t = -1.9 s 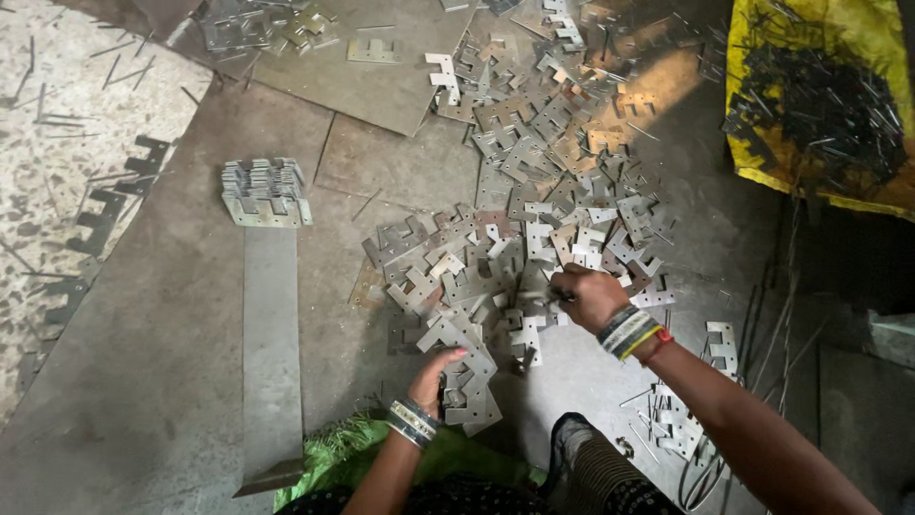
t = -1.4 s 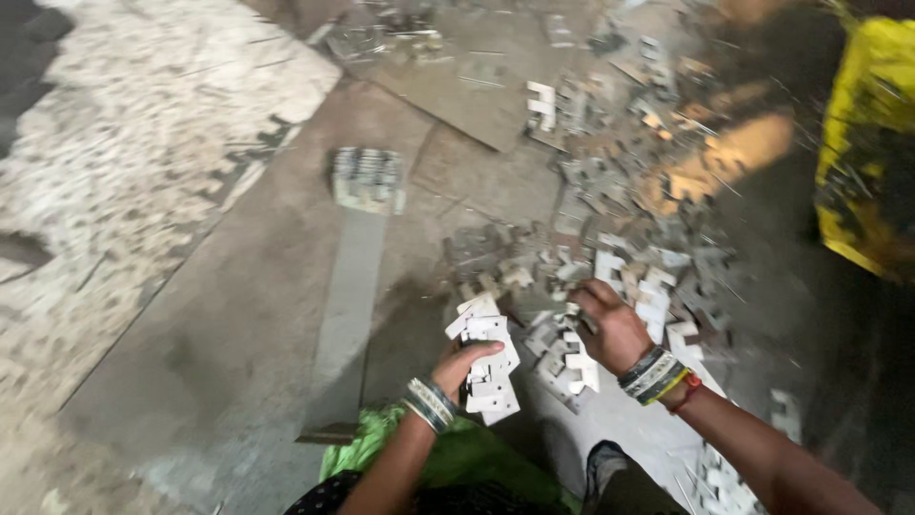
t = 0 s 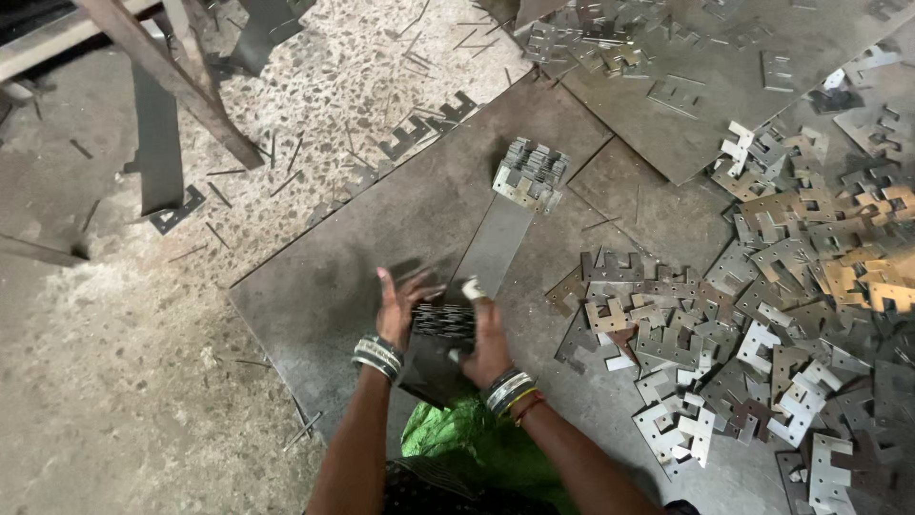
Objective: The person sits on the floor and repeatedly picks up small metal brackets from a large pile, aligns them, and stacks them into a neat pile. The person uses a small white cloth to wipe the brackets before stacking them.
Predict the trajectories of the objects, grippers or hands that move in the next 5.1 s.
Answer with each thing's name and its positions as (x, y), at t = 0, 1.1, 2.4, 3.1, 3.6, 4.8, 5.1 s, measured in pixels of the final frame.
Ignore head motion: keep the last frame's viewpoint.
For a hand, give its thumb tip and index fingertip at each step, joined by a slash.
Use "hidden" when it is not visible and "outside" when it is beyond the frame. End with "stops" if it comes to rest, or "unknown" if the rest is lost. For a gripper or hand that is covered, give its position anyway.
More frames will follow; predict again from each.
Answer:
first bunch of E-shaped metal brackets: (442, 322) (433, 334) (464, 270) (512, 188) stops
second bunch of E-shaped metal brackets: hidden hidden hidden hidden hidden (659, 329) (642, 349)
left hand: (380, 269)/(435, 270) (373, 278)/(410, 272) (414, 296)/(406, 293) (521, 294)/(512, 284) (590, 311)/(582, 285) (673, 314)/(668, 310) (660, 340)/(648, 334)
right hand: (455, 340)/(476, 291) (450, 377)/(463, 333) (483, 284)/(487, 253) (623, 278)/(610, 238) (705, 275)/(710, 268) (742, 392)/(749, 385) (742, 410)/(795, 421)

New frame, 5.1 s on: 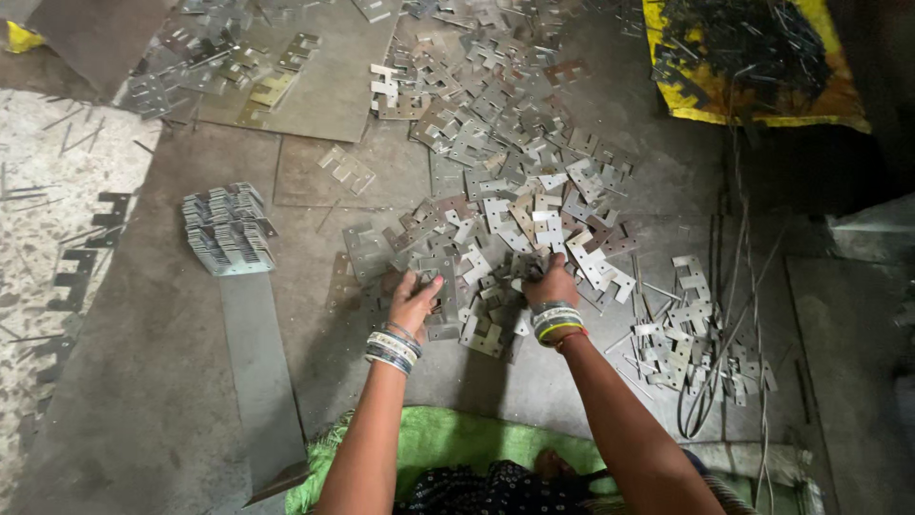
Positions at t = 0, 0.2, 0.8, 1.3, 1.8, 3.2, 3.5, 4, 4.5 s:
second bunch of E-shaped metal brackets: (435, 296) (440, 299) (447, 308) (440, 314) (437, 316) (413, 322) (398, 323) (392, 332) (374, 331)
left hand: (440, 280)/(432, 281) (445, 284)/(434, 279) (419, 280)/(448, 291) (414, 278)/(450, 292) (413, 278)/(448, 294) (366, 288)/(418, 295) (352, 290)/(408, 290) (351, 298)/(402, 305) (326, 303)/(378, 302)
right hand: (524, 282)/(554, 262) (523, 281)/(553, 267) (496, 273)/(502, 249) (508, 271)/(506, 267) (503, 306)/(502, 289) (453, 318)/(459, 301) (473, 316)/(472, 282) (440, 298)/(416, 283) (461, 291)/(449, 278)

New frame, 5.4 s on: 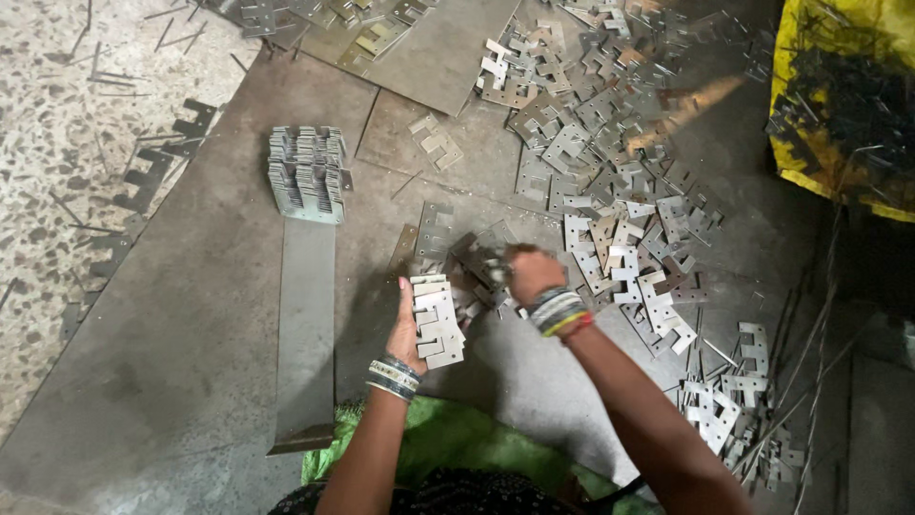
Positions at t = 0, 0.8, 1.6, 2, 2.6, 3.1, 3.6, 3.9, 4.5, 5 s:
second bunch of E-shaped metal brackets: (436, 320) (455, 325) (454, 321) (452, 321) (448, 322) (446, 317) (450, 327) (437, 320) (426, 322) (421, 322)
left hand: (398, 283)/(446, 291) (420, 280)/(469, 294) (415, 280)/(466, 288) (416, 279)/(465, 292) (405, 280)/(461, 288) (428, 292)/(448, 287) (423, 286)/(445, 286) (388, 277)/(448, 284) (378, 282)/(437, 281) (414, 291)/(435, 292)
right hand: (507, 277)/(509, 265) (565, 297)/(555, 275) (521, 294)/(519, 266) (527, 301)/(536, 282) (524, 271)/(520, 239) (529, 276)/(527, 267) (492, 294)/(480, 276) (508, 295)/(491, 271) (503, 285)/(507, 257) (524, 303)/(502, 277)

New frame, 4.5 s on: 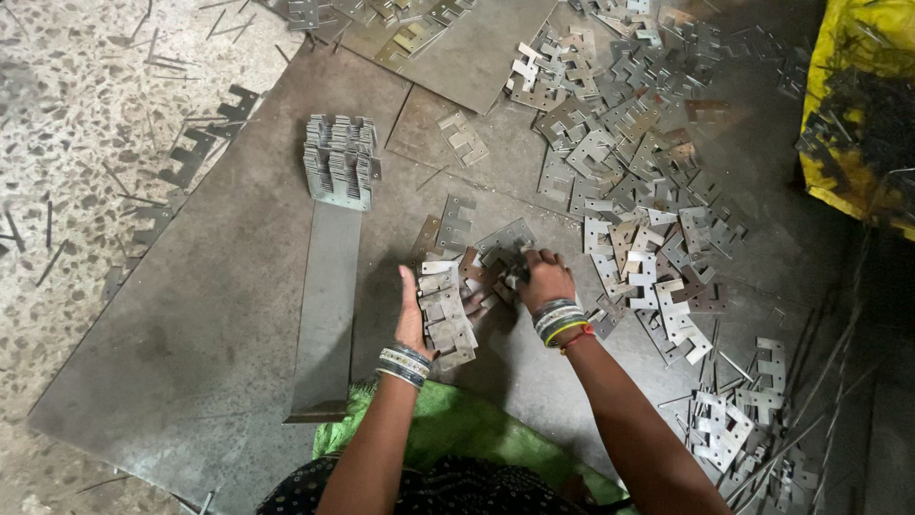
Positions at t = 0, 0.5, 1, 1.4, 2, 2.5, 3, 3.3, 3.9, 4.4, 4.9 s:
second bunch of E-shaped metal brackets: (445, 312) (439, 312) (446, 301) (450, 301) (438, 294) (412, 303) (398, 315) (412, 310) (430, 314) stops
left hand: (401, 270)/(458, 273) (435, 282)/(454, 285) (448, 295)/(446, 277) (457, 298)/(452, 279) (420, 275)/(433, 270) (392, 275)/(412, 277) (377, 284)/(400, 284) (402, 290)/(414, 287) (413, 283)/(428, 287) (417, 286)/(435, 291) (418, 290)/(432, 291)
right hand: (522, 283)/(527, 256) (541, 302)/(522, 274) (554, 275)/(547, 254) (498, 309)/(495, 291) (543, 241)/(541, 227) (508, 312)/(505, 307) (489, 51)/(477, 27) (532, 254)/(531, 245) (495, 279)/(500, 269) (509, 275)/(519, 261) (497, 277)/(499, 266)

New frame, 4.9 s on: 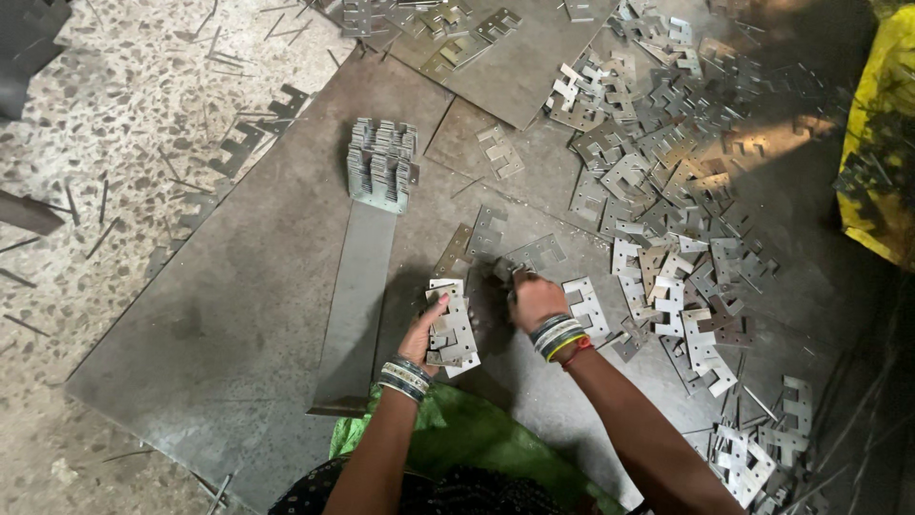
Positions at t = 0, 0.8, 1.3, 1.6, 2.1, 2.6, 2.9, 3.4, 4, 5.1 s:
second bunch of E-shaped metal brackets: (452, 328) (443, 327) (443, 327) (433, 323) (430, 322) (434, 322) (439, 332) (434, 327) (425, 334) (432, 331)
brown E-shaped metal bracket: (455, 250) (455, 250) (455, 250) (455, 250) (455, 250) (455, 250) (455, 250) (455, 250) hidden (429, 317)
left hand: (445, 300)/(458, 302) (406, 290)/(451, 300) (413, 290)/(446, 297) (386, 289)/(438, 291) (387, 295)/(431, 294) (393, 293)/(434, 294) (423, 305)/(444, 310) (413, 307)/(432, 305) (414, 314)/(428, 315) (428, 318)/(436, 310)
right hand: (522, 295)/(525, 285) (507, 297)/(527, 275) (495, 296)/(499, 282) (497, 306)/(476, 292) (521, 297)/(515, 283) (488, 306)/(481, 286) (550, 262)/(535, 240) (548, 266)/(550, 250) (515, 233)/(501, 225) (460, 315)/(453, 284)

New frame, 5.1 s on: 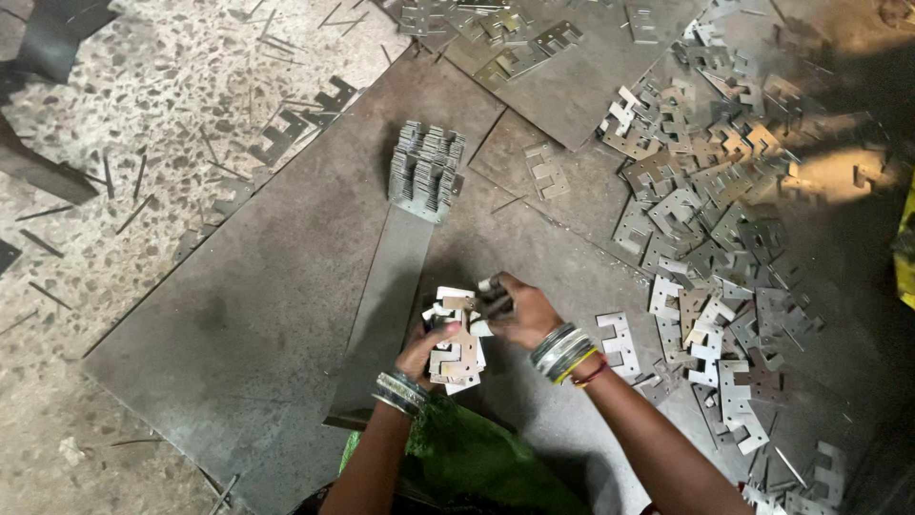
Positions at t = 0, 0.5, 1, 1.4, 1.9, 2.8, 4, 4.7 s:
second bunch of E-shaped metal brackets: (456, 339) (507, 329) (517, 312) (520, 310) (519, 309) (519, 310) (527, 315) (405, 242)
left hand: (455, 326)/(461, 317) (521, 299)/(505, 265) (488, 264)/(499, 247) (476, 256)/(501, 250) (476, 258)/(501, 254) (479, 262)/(498, 256) (516, 297)/(507, 276) (375, 217)/(361, 196)
right hand: (489, 328)/(484, 294) (535, 347)/(539, 299) (512, 342)/(555, 285) (516, 338)/(563, 293) (519, 338)/(560, 293) (519, 337)/(558, 293) (538, 344)/(561, 302) (415, 280)/(444, 229)

